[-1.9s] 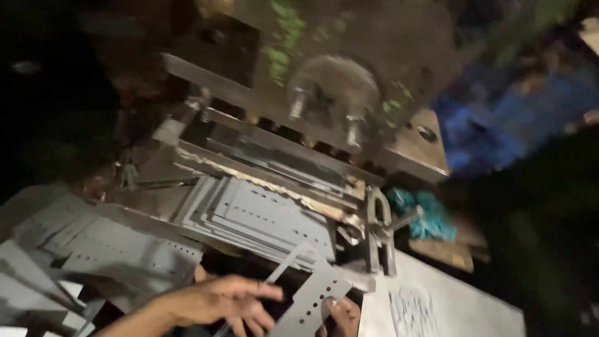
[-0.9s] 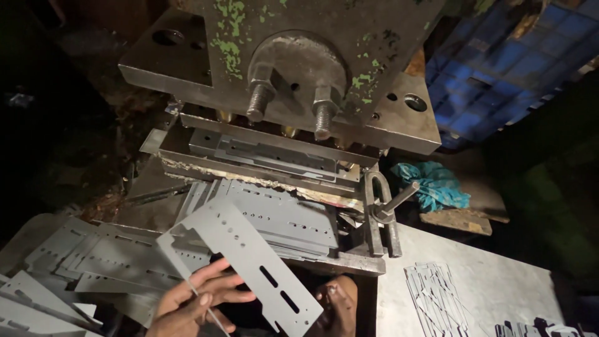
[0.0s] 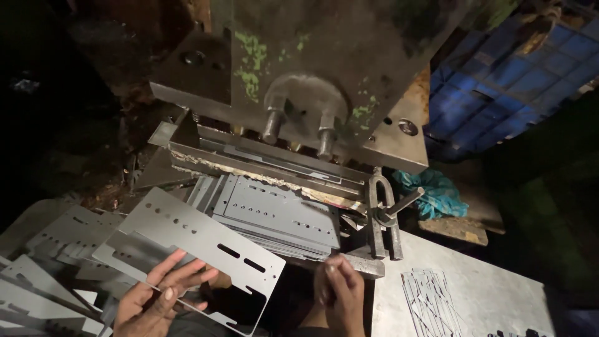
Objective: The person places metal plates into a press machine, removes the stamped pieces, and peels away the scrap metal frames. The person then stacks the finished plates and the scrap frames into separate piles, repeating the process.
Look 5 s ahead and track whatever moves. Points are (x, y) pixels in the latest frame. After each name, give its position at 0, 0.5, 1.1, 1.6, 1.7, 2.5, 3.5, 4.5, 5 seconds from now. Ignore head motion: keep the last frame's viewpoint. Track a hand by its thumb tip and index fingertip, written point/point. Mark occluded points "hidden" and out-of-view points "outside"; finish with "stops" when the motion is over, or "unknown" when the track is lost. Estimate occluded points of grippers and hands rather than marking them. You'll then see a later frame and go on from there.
grey perforated metal plate: (189, 260) (184, 253) (268, 166) (269, 154) (269, 154) (325, 264) (427, 321) hidden hidden
thin grey metal cut-out frame: (283, 162) (283, 162) (379, 293) (428, 316) (428, 316) hidden hidden hidden hidden
grey perforated metal plate: (281, 213) (281, 213) (281, 213) (267, 206) (278, 196) (267, 156) (286, 157) stops
grey perforated metal plate: hidden hidden hidden hidden hidden (278, 217) (279, 210) stops
left hand: (169, 284)/(180, 253) (167, 263)/(175, 228) (264, 163)/(272, 174) (268, 205)/(287, 189) (266, 204)/(282, 189) (263, 166)/(270, 171) (280, 224)/(293, 202) (281, 210)/(285, 201) (284, 231)/(281, 221)
right hand: (331, 266)/(323, 269) (324, 198)/(315, 201) outside outside outside (370, 294)/(356, 299) (363, 302)/(349, 291) (343, 304)/(329, 297) (325, 268)/(345, 241)

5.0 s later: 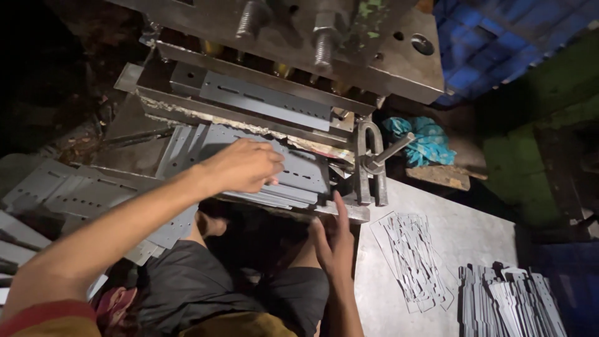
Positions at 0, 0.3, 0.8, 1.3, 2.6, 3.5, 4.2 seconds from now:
grey perforated metal plate: (267, 101) (267, 101) (267, 101) (252, 197) (267, 240) (179, 174) (214, 143)
grey perforated metal plate: (269, 161) (265, 164) (185, 140) (260, 117) (266, 108) (266, 108) (297, 157)
left hand: (272, 186)/(269, 176) (267, 180)/(272, 169) (192, 185)/(193, 174) (225, 134)/(233, 126) (280, 147)/(290, 168) (165, 197)/(169, 165) (191, 161)/(187, 134)
right hand: (315, 222)/(336, 195) (317, 216)/(329, 192) (318, 189)/(320, 169) (322, 219)/(308, 234) (330, 249)/(314, 251) (316, 131)/(305, 135) (330, 164)/(324, 182)

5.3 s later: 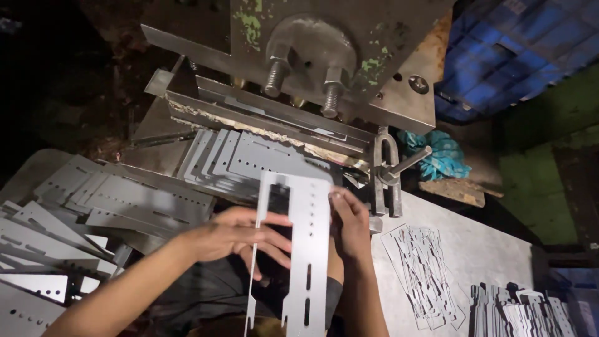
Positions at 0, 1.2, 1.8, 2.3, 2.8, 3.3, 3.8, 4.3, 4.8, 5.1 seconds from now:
grey perforated metal plate: (285, 117) (453, 271) (445, 274) hidden hidden hidden hidden hidden hidden hidden
grey perforated metal plate: (290, 257) (292, 123) (292, 123) (303, 129) (416, 277) (433, 279) hidden hidden hidden hidden
grey perforated metal plate: (284, 161) (284, 161) (297, 175) (209, 177) (293, 120) (293, 120) (293, 120) (318, 235) (319, 276) (311, 272)
grey perforated metal plate: hidden hidden hidden (295, 181) (295, 181) (306, 171) (155, 229) (290, 116) (293, 121) (293, 121)
left hand: (261, 231)/(289, 224) (288, 199)/(295, 181) (284, 182)/(302, 166) (204, 197)/(211, 189) (298, 139)/(301, 149) (292, 186)/(308, 169) (141, 251)/(136, 229) (279, 124)/(283, 126) (313, 239)/(327, 244) (282, 262)/(303, 248)
right hand: (335, 196)/(326, 193) (470, 326)/(452, 314) (361, 254)/(361, 241) (356, 158)/(339, 164) (463, 322)/(443, 325) (375, 287)/(366, 277) (336, 146)/(324, 157) (364, 266)/(358, 260) (374, 252)/(356, 247) (344, 221)/(334, 224)

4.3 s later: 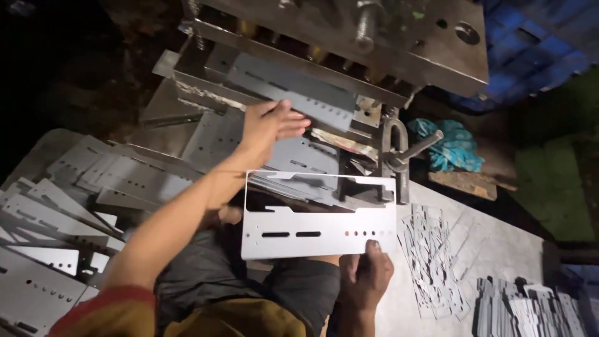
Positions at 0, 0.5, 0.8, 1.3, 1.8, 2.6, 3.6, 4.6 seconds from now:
grey perforated metal plate: (318, 215) (319, 257) (311, 252) (222, 166) (295, 101) (290, 107) hidden (425, 257)
grey perforated metal plate: (292, 94) (295, 99) (295, 99) (298, 128) (299, 230) (272, 219) (296, 105) (296, 105)
grey perforated metal plate: (290, 154) (290, 154) (290, 154) (290, 154) (290, 154) (290, 154) (290, 154) (155, 158)
left hand: (282, 104)/(287, 107) (313, 219)/(328, 225) (282, 240)/(304, 229) (211, 173)/(215, 152) (294, 110)/(297, 124) (244, 227)/(267, 196) (299, 160)/(299, 148) (152, 202)/(153, 190)
right hand: (364, 248)/(359, 242) (376, 236)/(357, 231) (346, 204)/(337, 207) (344, 136)/(330, 149) (351, 253)/(342, 269) (333, 157)/(322, 156) unknown

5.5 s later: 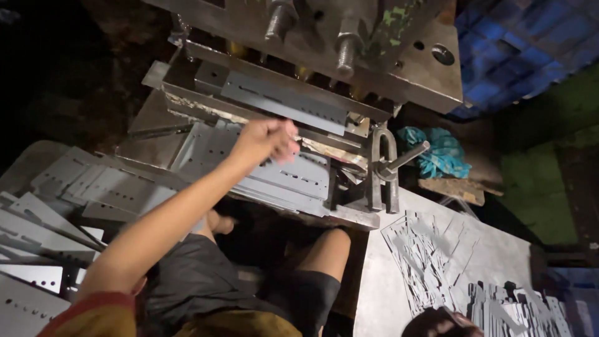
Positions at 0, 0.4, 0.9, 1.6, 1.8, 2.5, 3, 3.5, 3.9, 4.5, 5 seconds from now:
grey perforated metal plate: (463, 262) (430, 267) hidden hidden hidden hidden hidden hidden hidden hidden hidden
grey perforated metal plate: (284, 103) (284, 103) (284, 103) (273, 241) (288, 245) (240, 206) (281, 103) (280, 108) (280, 108) (308, 170) (334, 220)
grey perforated metal plate: (276, 167) (276, 167) (197, 169) (282, 105) (282, 107) (282, 107) (285, 232) (306, 266) (255, 230) (268, 115) (288, 112)
left hand: (286, 132)/(292, 137) (278, 185)/(292, 168) (205, 201)/(207, 197) (284, 111)/(293, 122) (307, 148)/(315, 169) (220, 206)/(234, 182) (272, 110)/(278, 117) (294, 240)/(315, 229) (230, 227)/(251, 204) (244, 127)/(263, 123) (261, 113)/(270, 127)
right hand: (466, 315)/(453, 321) (372, 282)/(366, 273) (329, 210)/(331, 199) (340, 257)/(319, 260) (348, 258)/(339, 249) (319, 137)/(308, 135) (347, 251)/(334, 265) (360, 236)/(345, 226) (330, 188)/(324, 185) (352, 218)/(333, 217) (379, 274)/(359, 270)

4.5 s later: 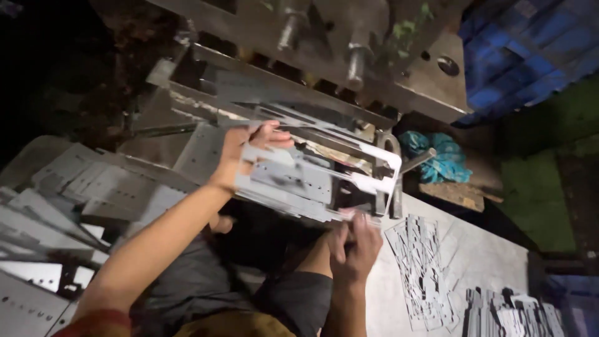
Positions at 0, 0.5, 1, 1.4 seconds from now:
grey perforated metal plate: (318, 168) (339, 219) (404, 239) (429, 272)
grey perforated metal plate: (281, 112) (301, 110) stops
grey perforated metal plate: (279, 178) (279, 178) (279, 178) (304, 158)
left hand: (255, 123)/(273, 120) (272, 110)/(279, 124) (290, 152)/(291, 154) (287, 170)/(298, 160)
right hand: (359, 217)/(340, 215) (381, 273)/(362, 268) (442, 307)/(421, 303) (400, 302)/(394, 294)

